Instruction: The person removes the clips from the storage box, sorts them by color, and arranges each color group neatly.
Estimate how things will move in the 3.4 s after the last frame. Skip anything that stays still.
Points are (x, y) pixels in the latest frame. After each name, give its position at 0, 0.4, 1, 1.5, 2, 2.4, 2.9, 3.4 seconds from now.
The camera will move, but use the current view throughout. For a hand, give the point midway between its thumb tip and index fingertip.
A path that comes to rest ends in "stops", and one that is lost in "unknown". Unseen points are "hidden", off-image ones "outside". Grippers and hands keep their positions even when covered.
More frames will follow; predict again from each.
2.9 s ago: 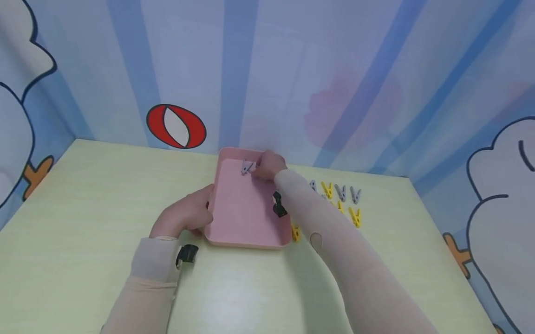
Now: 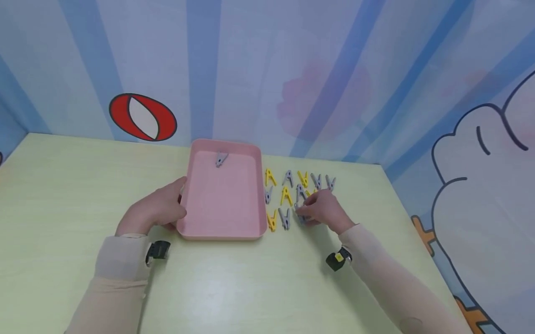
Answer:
right hand: (297, 209) (297, 212) (295, 210) (293, 190) (283, 163) (263, 153) (239, 150) (224, 158)

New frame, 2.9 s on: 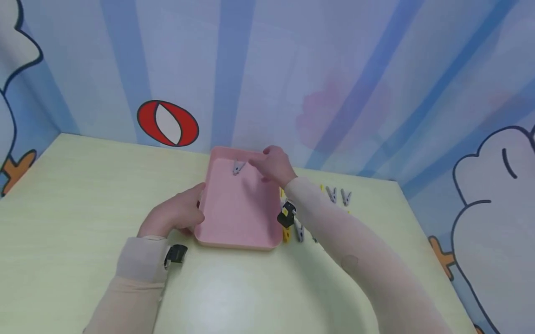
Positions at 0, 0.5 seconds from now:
right hand: (257, 158) (242, 166)

